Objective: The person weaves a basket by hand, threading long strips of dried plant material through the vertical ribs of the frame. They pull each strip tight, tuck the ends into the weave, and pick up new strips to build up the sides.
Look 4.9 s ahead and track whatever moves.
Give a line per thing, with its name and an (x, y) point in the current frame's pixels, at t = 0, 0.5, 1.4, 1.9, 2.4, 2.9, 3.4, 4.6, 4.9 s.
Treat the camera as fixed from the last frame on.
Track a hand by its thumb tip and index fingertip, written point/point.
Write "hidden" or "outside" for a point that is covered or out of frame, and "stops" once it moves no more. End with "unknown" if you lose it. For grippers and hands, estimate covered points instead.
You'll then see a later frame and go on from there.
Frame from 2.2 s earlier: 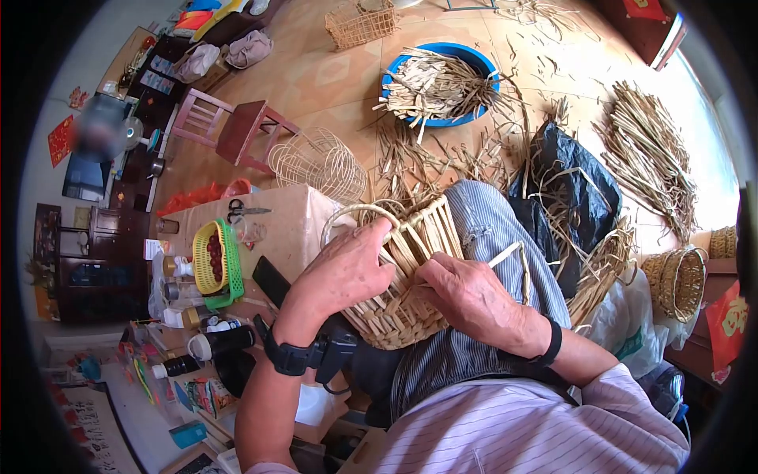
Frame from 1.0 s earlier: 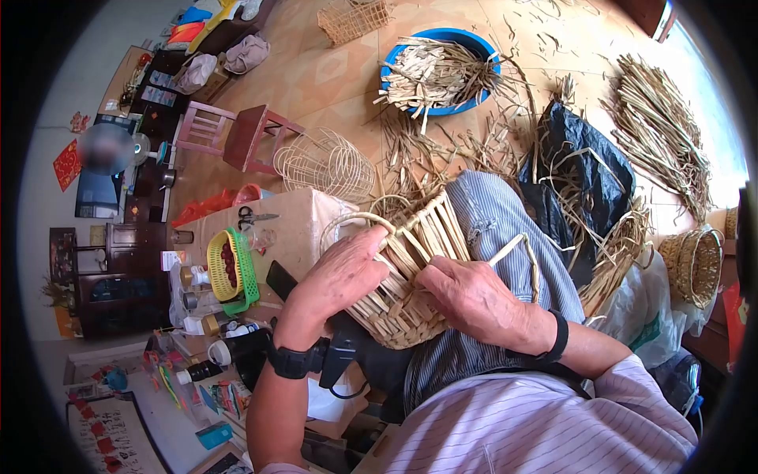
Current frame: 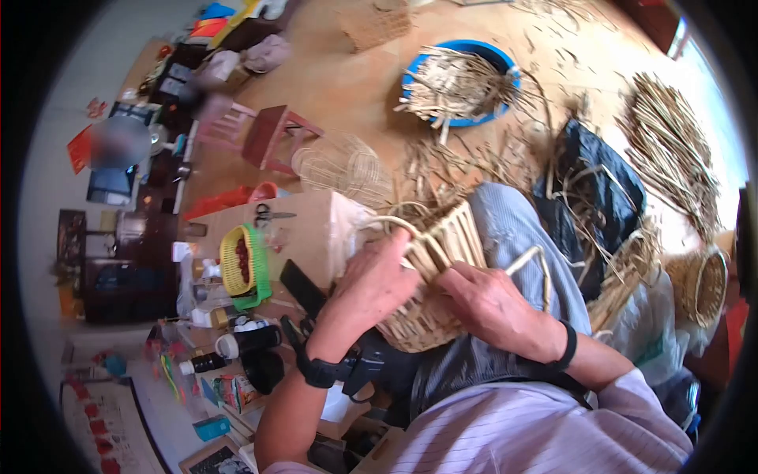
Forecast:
partly woven straw basket with handles: (420, 278) (408, 289) (406, 291) (403, 291) (403, 293) (403, 294) (418, 288) stops
long dried straw strip: (521, 261) (513, 270) (506, 277) (504, 278) (504, 281) (505, 282) (509, 276) (522, 266) (525, 265)
long dried straw strip: hidden hidden hidden hidden hidden hidden hidden (450, 327) (462, 337)
left hand: (406, 269)/(401, 244) (404, 273)/(409, 254) (409, 266)/(416, 249) (420, 272)/(417, 267) (419, 273)/(422, 260) (419, 273)/(425, 258) (420, 280)/(410, 270) (423, 290)/(425, 269) (422, 293)/(431, 269)
right hand: (450, 304)/(450, 289) (439, 305)/(444, 297) (429, 294)/(426, 278) (427, 294)/(432, 287) (437, 310)/(423, 302) (428, 308)/(424, 301) (443, 314)/(433, 305) (445, 297)/(437, 277) (448, 304)/(438, 285)

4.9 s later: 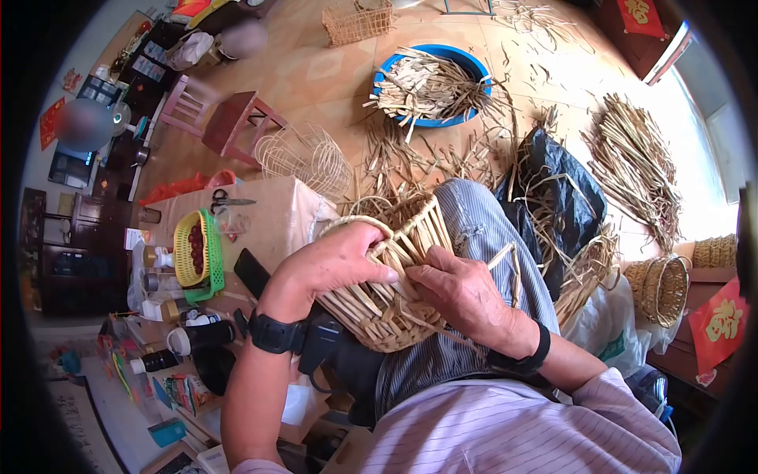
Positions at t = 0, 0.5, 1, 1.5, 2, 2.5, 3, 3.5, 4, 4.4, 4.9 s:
partly woven straw basket with handles: (385, 278) (382, 278) (371, 280) (369, 282) (372, 280) (372, 282) (368, 281) (380, 278) (388, 275) (388, 276) (395, 274)
long dried straw strip: (500, 255) (495, 258) (503, 259) (496, 263) (496, 261) (497, 264) (478, 279) (458, 293) (440, 307) (472, 298) (488, 288)
long dried straw strip: (436, 328) (422, 320) (431, 327) (431, 330) (437, 329) (432, 335) (421, 330) (417, 321) (430, 266) (442, 250) (469, 243)
left hand: (395, 280)/(402, 258) (396, 271)/(394, 248) (398, 285)/(381, 246) (389, 270)/(381, 243) (391, 278)/(383, 252) (390, 283)/(385, 254) (390, 278)/(380, 250) (402, 269)/(387, 248) (411, 276)/(397, 255) (401, 278)/(401, 261) (396, 283)/(412, 262)
right hand: (421, 294)/(411, 273) (420, 293)/(416, 279) (425, 286)/(424, 279) (420, 284)/(415, 273) (415, 281)/(411, 274) (419, 287)/(421, 284) (428, 284)/(430, 281) (422, 283)/(419, 269) (449, 263)/(444, 248) (471, 225)/(474, 220) (505, 207)/(505, 197)

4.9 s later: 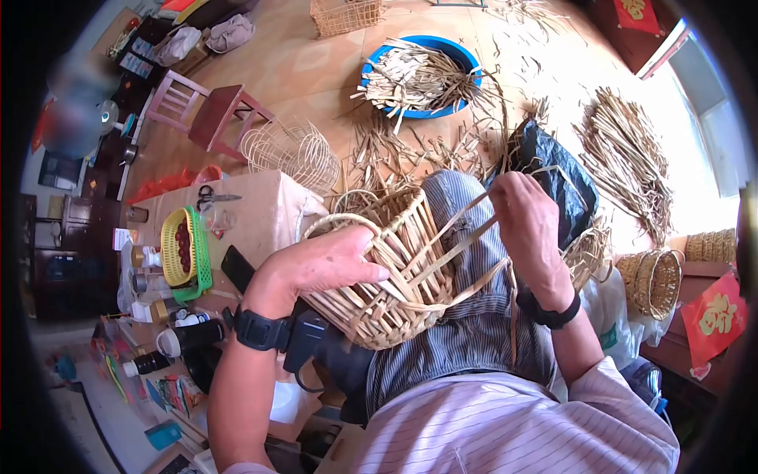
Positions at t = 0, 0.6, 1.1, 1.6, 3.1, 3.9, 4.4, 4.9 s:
long dried straw strip: (480, 283) (479, 283) (494, 258) (497, 259) (502, 247) (494, 252) hidden hidden
long dried straw strip: (459, 237) (462, 271) (414, 289) (416, 302) hidden hidden hidden hidden
left hand: (384, 280)/(401, 257) (383, 276)/(391, 255) (379, 278)/(393, 253) (382, 270)/(390, 251) (400, 273)/(393, 249) (383, 258)/(388, 241) (386, 266)/(387, 239) (386, 268)/(396, 245)
right hand: (497, 199)/(496, 189) (484, 225)/(498, 196) (415, 295)/(405, 275) (422, 289)/(421, 278) (418, 280)/(431, 270) (412, 280)/(415, 267) (400, 263)/(403, 247) (409, 282)/(403, 269)

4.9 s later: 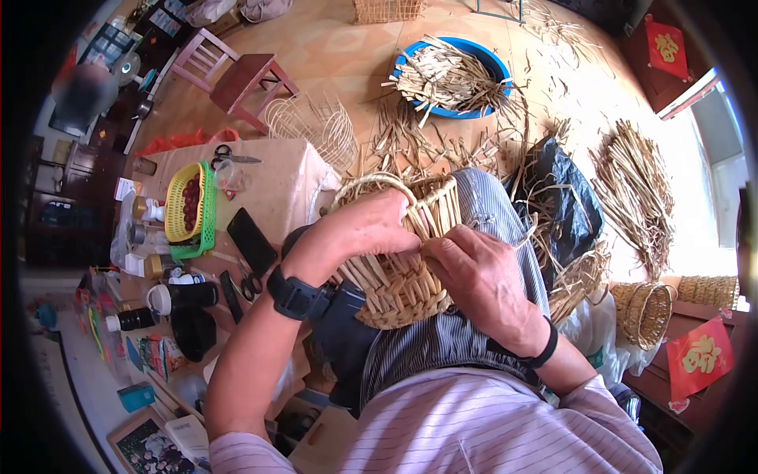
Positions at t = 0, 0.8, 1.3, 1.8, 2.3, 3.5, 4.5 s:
long dried straw strip: hidden (472, 307) (466, 319) (455, 314) (459, 313) (451, 260) (456, 250)
long dried straw strip: hidden (530, 243) (529, 241) (526, 248) (531, 243) (458, 284) (460, 281)
left hand: (413, 247)/(422, 228) (425, 243)/(417, 235) (427, 240)/(423, 232) (424, 242)/(424, 214) (419, 245)/(428, 219) (420, 242)/(427, 227) (414, 240)/(416, 226)
right hand: (435, 263)/(434, 249) (455, 278)/(459, 259) (443, 252)/(447, 242) (446, 259)/(448, 237) (448, 268)/(447, 246) (467, 269)/(468, 263) (471, 248)/(476, 241)

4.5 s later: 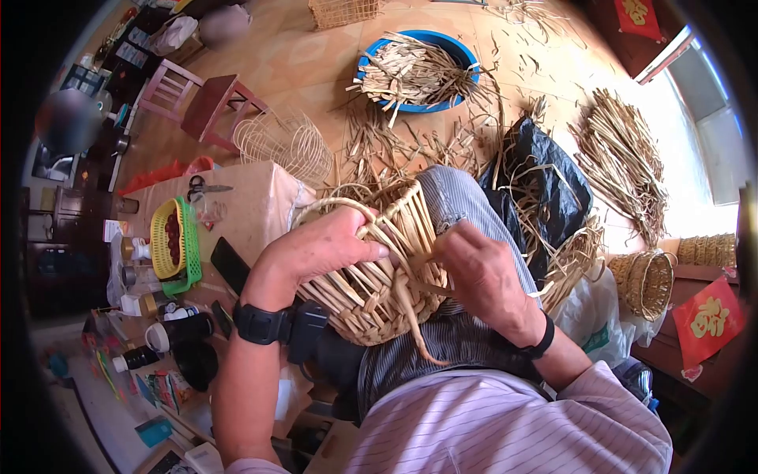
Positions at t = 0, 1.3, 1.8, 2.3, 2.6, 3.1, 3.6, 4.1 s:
long dried straw strip: (426, 260) (458, 246) (500, 206) (505, 226) stops
long dried straw strip: (436, 290) (428, 295) (497, 198) (497, 212) stops
left hand: (381, 256)/(384, 239) (384, 261)/(382, 252) (387, 256)/(381, 251) (372, 293)/(362, 213) (371, 299)/(363, 214) (348, 315)/(350, 239) (347, 306)/(346, 232) (347, 305)/(348, 239)
right hand: (444, 255)/(446, 248) (431, 296)/(441, 275) (422, 264)/(431, 253) (418, 260)/(426, 249) (418, 264)/(425, 253) (418, 259)/(426, 247) stops

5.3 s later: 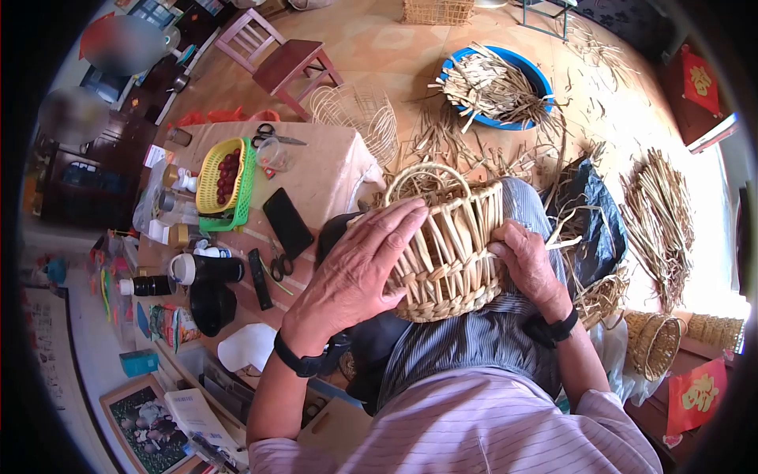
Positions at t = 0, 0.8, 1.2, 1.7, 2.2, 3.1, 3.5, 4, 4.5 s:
partly woven straw basket with handles: (436, 251) (465, 243) (472, 234) (493, 234) (507, 237) (454, 245) (451, 245) (458, 245) (463, 245)
long dried straw strip: (561, 244) (575, 229) (586, 233) (590, 232) (589, 265) (484, 273) (475, 282) (504, 284) (537, 283)
long dried straw strip: (557, 230) (569, 235) (580, 240) (584, 242) (588, 275) (567, 256) (567, 261) (570, 251) (567, 259)
left hand: (396, 279)/(425, 206) (479, 179)/(491, 139) (466, 270)/(475, 250) (514, 209)/(525, 177) (485, 231)/(488, 201) (453, 234)/(451, 207) (454, 231)/(450, 207) (452, 231)/(451, 207) (443, 249)/(453, 211)
right hand: (489, 248)/(493, 240) (500, 249)/(506, 240) (509, 245)/(517, 239) (511, 251)/(522, 244) (506, 281)/(517, 270) (479, 274)/(493, 266) (487, 285)/(497, 280) (550, 286)/(557, 281) (636, 287)/(619, 291)

